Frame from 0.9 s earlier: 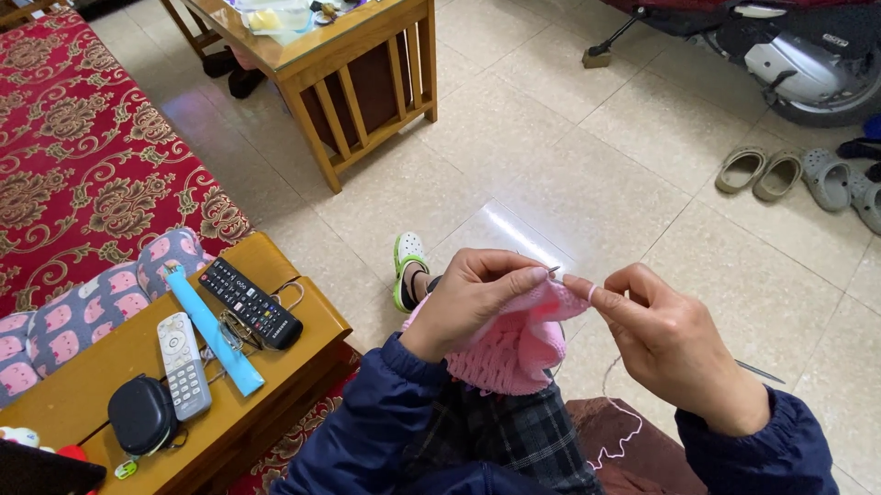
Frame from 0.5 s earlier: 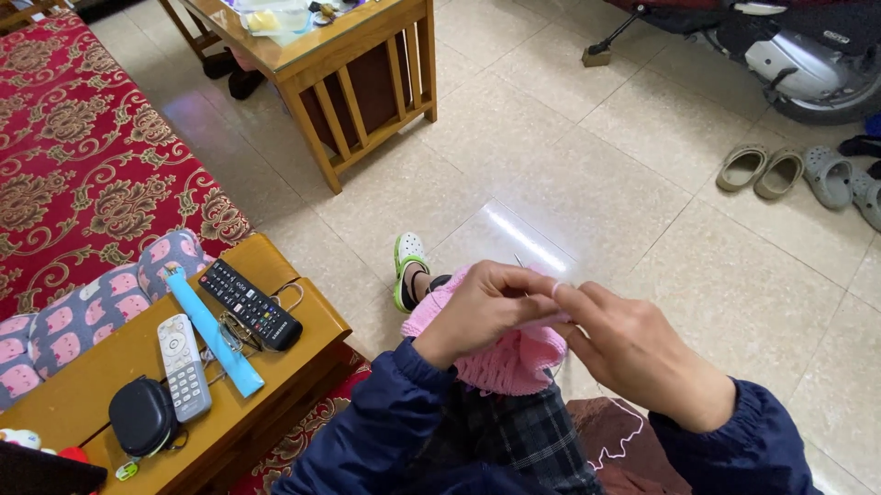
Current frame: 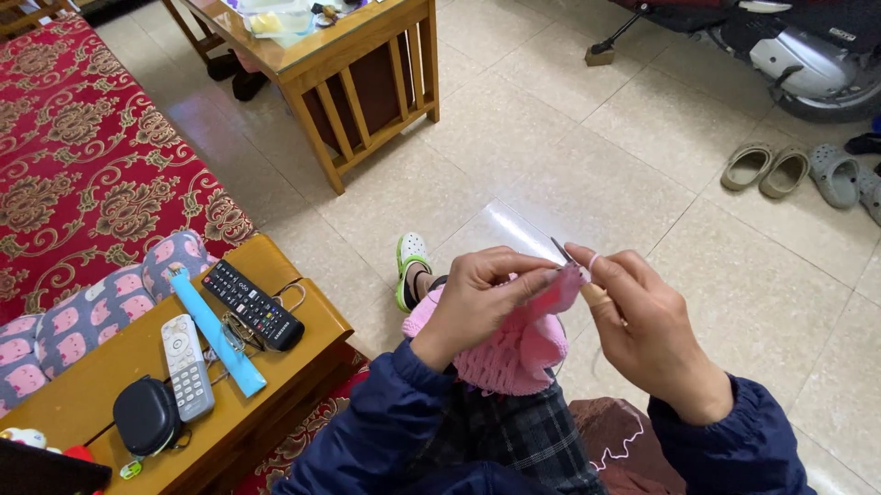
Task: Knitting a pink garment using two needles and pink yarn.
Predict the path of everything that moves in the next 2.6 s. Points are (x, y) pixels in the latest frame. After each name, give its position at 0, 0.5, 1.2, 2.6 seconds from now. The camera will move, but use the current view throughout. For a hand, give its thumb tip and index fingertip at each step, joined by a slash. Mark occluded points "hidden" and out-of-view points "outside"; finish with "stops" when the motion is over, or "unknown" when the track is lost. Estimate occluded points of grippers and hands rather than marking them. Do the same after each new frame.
pink knitted garment: (512, 341) (520, 342) (540, 337) (525, 352)
metal knitting needle: (551, 272) (557, 261) (596, 251) (604, 354)
metal knitting needle: (567, 256) (571, 278) (611, 271) (549, 262)
left hand: (558, 274)/(559, 259) (546, 271)/(555, 264) (593, 264)/(592, 257) (593, 312)/(601, 302)
right hand: (587, 281)/(567, 261) (610, 298)/(572, 273) (638, 296)/(620, 263) (586, 322)/(579, 280)

